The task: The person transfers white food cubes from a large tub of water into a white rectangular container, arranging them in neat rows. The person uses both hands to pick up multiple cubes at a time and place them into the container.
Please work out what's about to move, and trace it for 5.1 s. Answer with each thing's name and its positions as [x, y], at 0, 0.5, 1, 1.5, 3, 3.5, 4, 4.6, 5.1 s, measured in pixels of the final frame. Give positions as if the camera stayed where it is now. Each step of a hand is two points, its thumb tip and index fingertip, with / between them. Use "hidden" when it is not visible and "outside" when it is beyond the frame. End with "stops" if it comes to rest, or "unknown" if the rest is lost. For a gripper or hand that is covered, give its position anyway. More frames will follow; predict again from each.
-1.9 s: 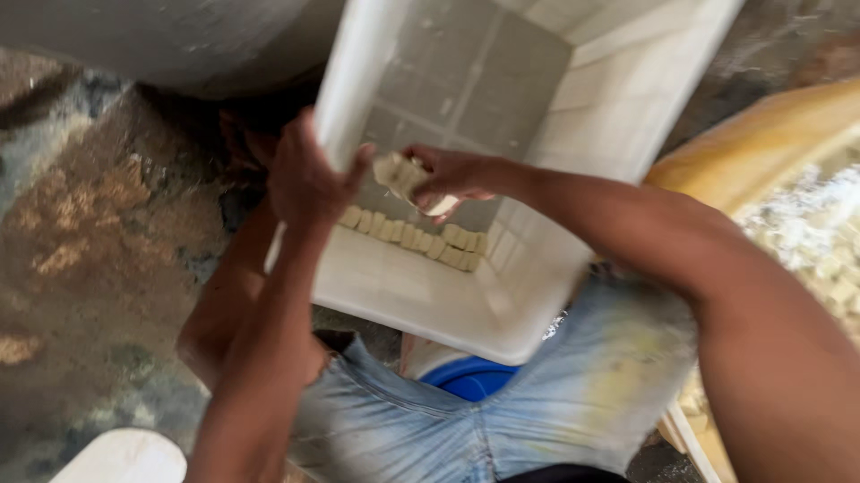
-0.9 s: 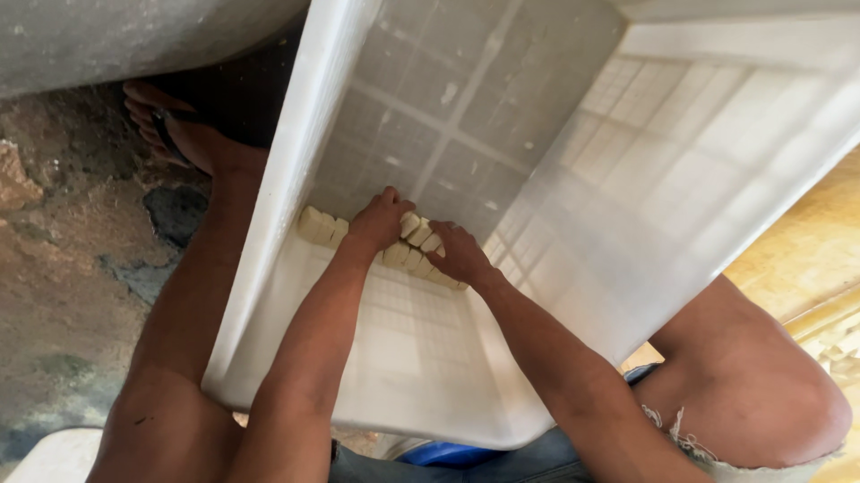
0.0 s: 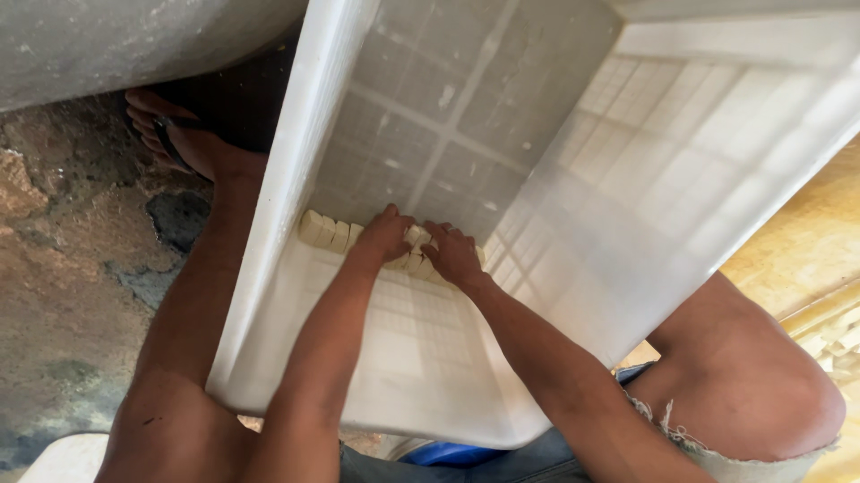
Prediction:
bunch of white tofu cubes: [419, 239] [417, 240] [444, 266] stops
bunch of white tofu cubes: hidden hidden hidden hidden [692, 340] [723, 325] [735, 319] [724, 309] [743, 331]
left hand: [413, 248]/[419, 219] [402, 235]/[416, 215] [432, 200]/[416, 147] [824, 386]/outside [539, 297]/[548, 283] [544, 284]/[543, 274] [557, 294]/[556, 283] [610, 324]/[615, 293] [701, 301]/[702, 292]
right hand: [421, 249]/[424, 224] [420, 244]/[417, 219] [767, 264]/[820, 200] [639, 320]/[642, 303] [680, 327]/[705, 341] [707, 315]/[732, 329] [729, 310]/[753, 326] [712, 305]/[730, 313] [733, 353]/[815, 363]

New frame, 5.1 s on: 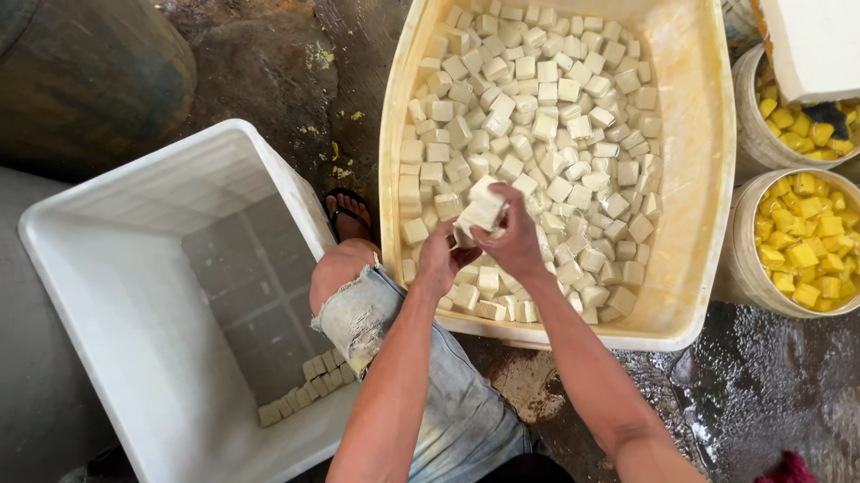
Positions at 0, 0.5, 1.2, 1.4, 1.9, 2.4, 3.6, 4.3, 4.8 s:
bunch of white tofu cubes: [481, 211] [471, 206] [469, 173] [458, 179] [300, 155] [285, 359] [332, 374] [335, 370] [340, 366]
left hand: [454, 224]/[467, 215] [446, 209]/[461, 207] [424, 192]/[444, 187] [419, 195]/[448, 188] [242, 269]/[263, 249] [194, 392]/[195, 401] [183, 403]/[183, 411] [187, 401]/[189, 410] [189, 396]/[195, 404]
right hand: [472, 229]/[496, 187] [460, 231]/[478, 197] [449, 205]/[480, 161] [438, 218]/[465, 169] [295, 216]/[309, 120] [275, 384]/[267, 346] [316, 386]/[306, 370] [335, 380]/[314, 362] [335, 381]/[325, 358]

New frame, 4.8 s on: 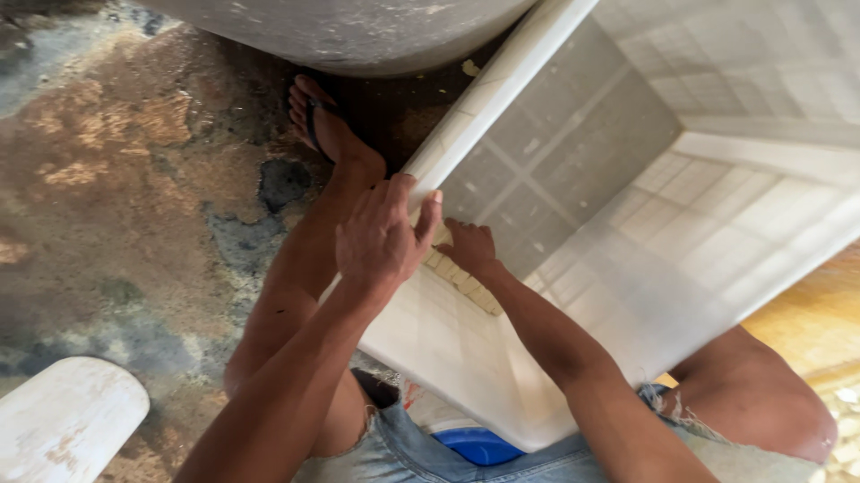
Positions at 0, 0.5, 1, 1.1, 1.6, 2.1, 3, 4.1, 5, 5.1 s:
left hand: [434, 193]/[411, 186] [439, 198]/[413, 189] [443, 197]/[414, 192] [443, 197]/[412, 191] [446, 194]/[414, 186] [437, 198]/[409, 189] [371, 131]/[335, 130] [397, 138]/[364, 130] [426, 200]/[402, 192] [427, 198]/[399, 188]
right hand: [436, 252]/[447, 222] [414, 222]/[423, 217] [422, 209]/[426, 210] [422, 208]/[425, 210] [462, 188]/[446, 179] [388, 233]/[392, 210] [814, 344]/outside [830, 419]/outside [388, 202]/[398, 183] [390, 205]/[398, 184]

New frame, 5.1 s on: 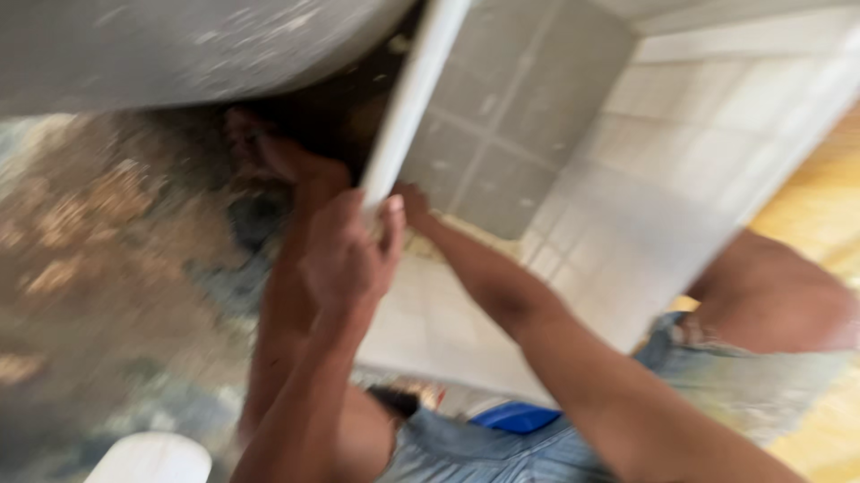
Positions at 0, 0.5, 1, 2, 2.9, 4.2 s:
bunch of white tofu cubes: hidden hidden hidden [705, 305] [748, 280] [761, 211]
left hand: [393, 199]/[364, 196] [382, 194]/[349, 192] [278, 151]/[241, 151] [688, 313]/[687, 289] [684, 321]/[683, 295] [656, 253]/[670, 226]
right hand: [368, 207]/[370, 183] [374, 185]/[371, 146] [800, 292]/[837, 259] [679, 302]/[706, 295] [727, 274]/[772, 262] [720, 221]/[773, 199]

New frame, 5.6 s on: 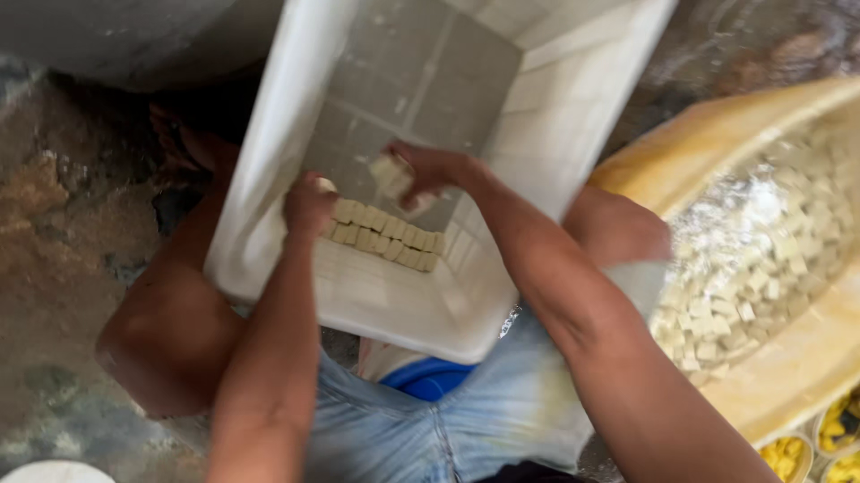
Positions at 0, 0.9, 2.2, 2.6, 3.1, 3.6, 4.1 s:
bunch of white tofu cubes: [399, 181] [434, 236] [429, 222] stops
bunch of white tofu cubes: hidden hidden hidden hidden [617, 288] [604, 270] [636, 220]
left hand: [333, 190]/[319, 170] [421, 238]/[425, 212] [413, 208]/[393, 169] [684, 193]/[694, 158] [540, 279]/[543, 265] [515, 292]/[526, 286] [522, 294]/[512, 291]
right hand: [407, 211]/[386, 162] [449, 244]/[435, 215] [721, 250]/[742, 219] [607, 307]/[616, 300] [615, 290]/[617, 290] [590, 279]/[611, 263] [623, 225]/[652, 210]

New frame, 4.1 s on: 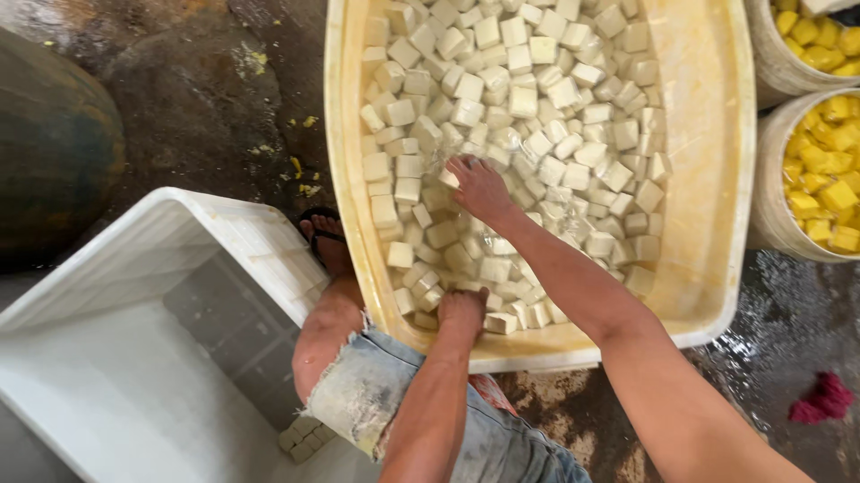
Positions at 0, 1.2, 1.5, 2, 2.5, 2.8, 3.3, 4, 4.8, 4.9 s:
bunch of white tofu cubes: [451, 176] [451, 176] [436, 219] [456, 197] [351, 163] [204, 378] [322, 374] [343, 376] stops
white tofu cube: hidden hidden hidden hidden [239, 300] [237, 397] [305, 383] [330, 378] hidden hidden
left hand: [482, 297]/[479, 299] [482, 304]/[481, 300] [480, 317]/[483, 308] [482, 302]/[475, 281] [243, 314]/[210, 302] [237, 400]/[219, 390] [308, 387]/[297, 378] [352, 396]/[335, 369] [356, 382]/[346, 364] [355, 385]/[342, 366]
right hand: [452, 188]/[448, 158] [443, 198]/[462, 159] [433, 246]/[440, 205] [439, 216]/[469, 167] [367, 152]/[347, 152] [250, 380]/[194, 325] [338, 363]/[316, 370] [362, 378]/[357, 358] [352, 385]/[337, 370] [352, 386]/[337, 372]

